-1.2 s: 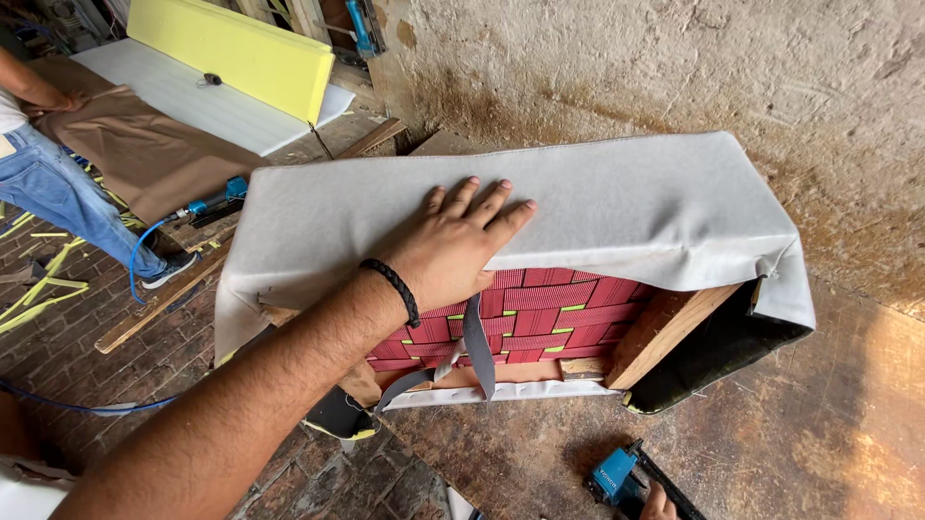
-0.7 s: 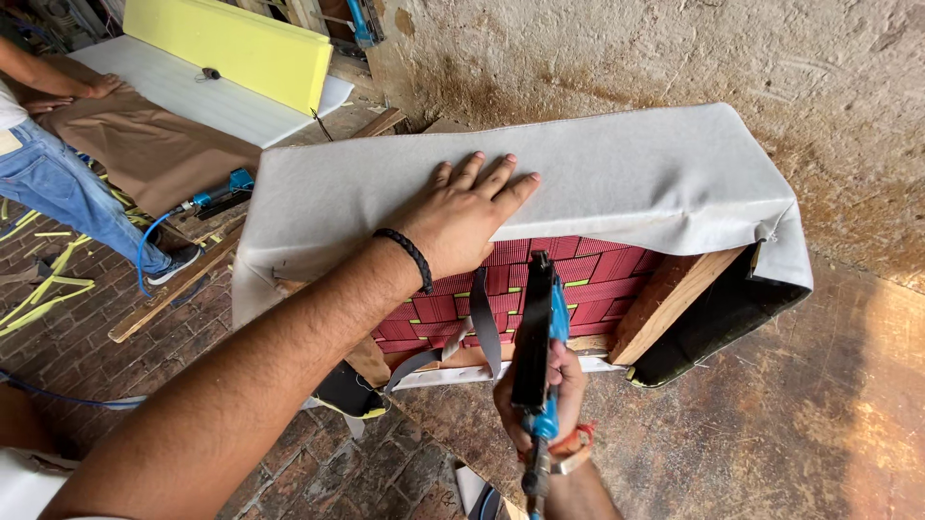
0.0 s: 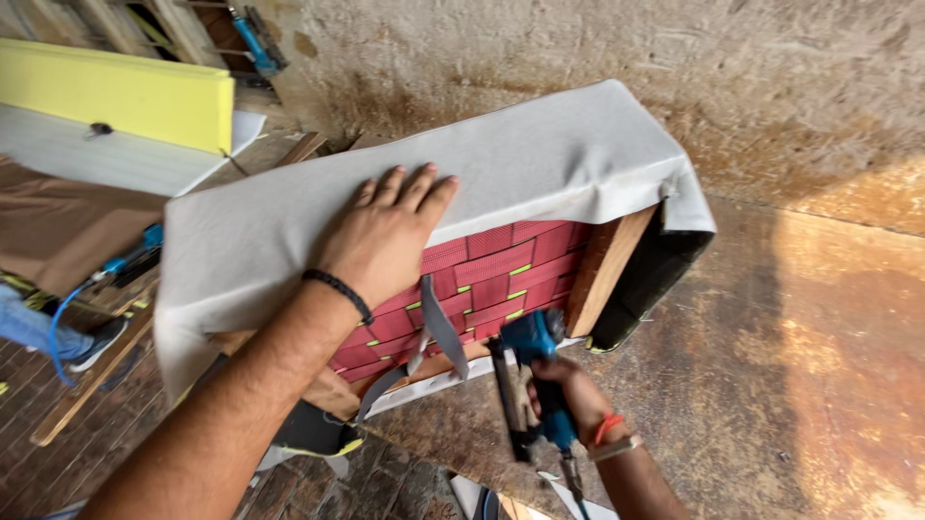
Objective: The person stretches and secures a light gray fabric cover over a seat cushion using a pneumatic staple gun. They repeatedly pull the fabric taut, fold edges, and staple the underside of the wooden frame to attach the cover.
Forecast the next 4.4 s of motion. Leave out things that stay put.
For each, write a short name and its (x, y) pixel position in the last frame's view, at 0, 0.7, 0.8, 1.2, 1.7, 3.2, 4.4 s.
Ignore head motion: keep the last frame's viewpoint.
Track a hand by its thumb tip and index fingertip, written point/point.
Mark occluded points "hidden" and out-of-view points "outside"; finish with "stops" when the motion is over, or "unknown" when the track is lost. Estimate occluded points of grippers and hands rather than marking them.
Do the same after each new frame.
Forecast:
blue pneumatic staple gun: (532, 378) (653, 418) (653, 418) (653, 418) (653, 418) (594, 296) (474, 315)
seat cushion with light gray fabric cover: (434, 246) (419, 252) (422, 243) (417, 258) (477, 284) (419, 260) (445, 244)
left hand: (416, 235)/(449, 174) (583, 213)/(570, 210) (586, 201)/(571, 199) (611, 222)/(601, 226) (645, 174)/(656, 127) (570, 205)/(615, 144) (472, 157)/(506, 132)
right hand: (530, 366)/(526, 359) (601, 235)/(616, 198) (609, 210)/(608, 184) (625, 255)/(615, 221) (631, 320)/(662, 310) (628, 298)/(607, 287) (503, 306)/(499, 317)

